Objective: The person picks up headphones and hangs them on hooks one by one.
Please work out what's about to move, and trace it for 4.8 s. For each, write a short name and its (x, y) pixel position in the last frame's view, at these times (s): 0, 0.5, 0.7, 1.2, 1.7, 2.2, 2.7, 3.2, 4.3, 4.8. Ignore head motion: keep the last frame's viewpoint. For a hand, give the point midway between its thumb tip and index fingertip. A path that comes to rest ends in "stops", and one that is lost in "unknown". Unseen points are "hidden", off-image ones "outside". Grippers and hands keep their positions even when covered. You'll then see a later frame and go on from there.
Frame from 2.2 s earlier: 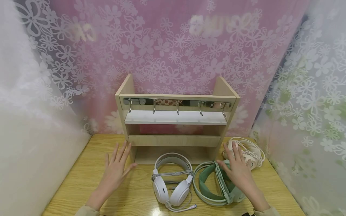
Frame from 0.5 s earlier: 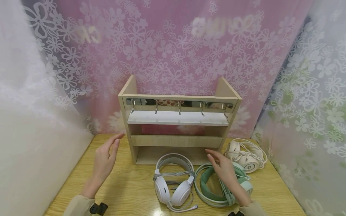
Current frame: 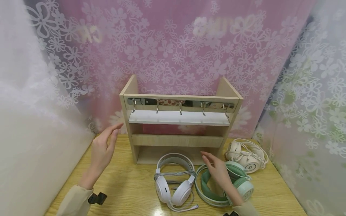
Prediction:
left hand: (124, 127) (120, 116) (120, 111) (127, 103) (134, 102) stops
right hand: (205, 154) (203, 155) (202, 156) (200, 156) (199, 157) (198, 159) (194, 162) (193, 163) (190, 163) (189, 163)

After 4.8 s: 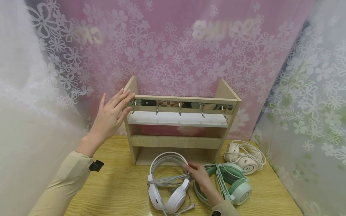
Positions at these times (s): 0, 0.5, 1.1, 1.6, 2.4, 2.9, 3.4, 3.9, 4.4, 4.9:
white headphones with gray cable: (169, 182) (169, 182) (168, 182) (167, 182) (172, 179) (174, 178) (174, 177) (172, 174) (170, 169) (167, 166)
right hand: (188, 164) (188, 163) (186, 161) (185, 160) (189, 155) (192, 155) (193, 154) (192, 151) (191, 147) (189, 144)

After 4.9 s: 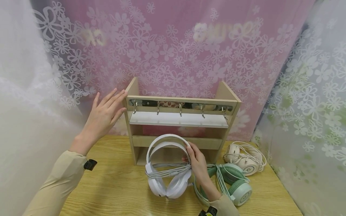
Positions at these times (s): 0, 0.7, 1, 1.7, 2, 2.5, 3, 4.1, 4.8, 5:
white headphones with gray cable: (168, 166) (163, 161) (161, 159) (154, 154) (152, 153) (147, 151) (143, 148) (139, 144) (137, 143) (136, 142)
right hand: (189, 144) (184, 139) (182, 136) (175, 131) (173, 130) (169, 127) (165, 123) (162, 121) stops

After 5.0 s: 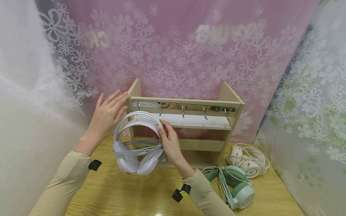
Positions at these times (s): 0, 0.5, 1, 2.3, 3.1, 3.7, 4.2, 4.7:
right hand: (161, 124) (162, 125) (160, 126) (162, 128) (163, 129) (164, 130) (172, 129) (179, 128)

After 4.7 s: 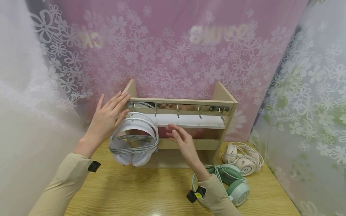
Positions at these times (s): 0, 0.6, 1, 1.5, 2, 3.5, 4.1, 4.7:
right hand: (174, 128) (181, 128) (188, 130) (194, 132) (195, 138) (193, 155) (197, 163) (202, 165)

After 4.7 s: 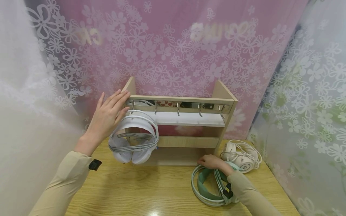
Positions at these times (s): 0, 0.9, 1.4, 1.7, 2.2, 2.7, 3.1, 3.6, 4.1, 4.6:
mint green headphones: (218, 184) (221, 186) (222, 186) (222, 184) (216, 182) (217, 182) (216, 184) (212, 182) (204, 177) (202, 177)
right hand: (201, 163) (205, 164) (208, 161) (213, 157) (222, 154) (225, 154) (225, 158) (224, 158) (220, 157) (219, 155)

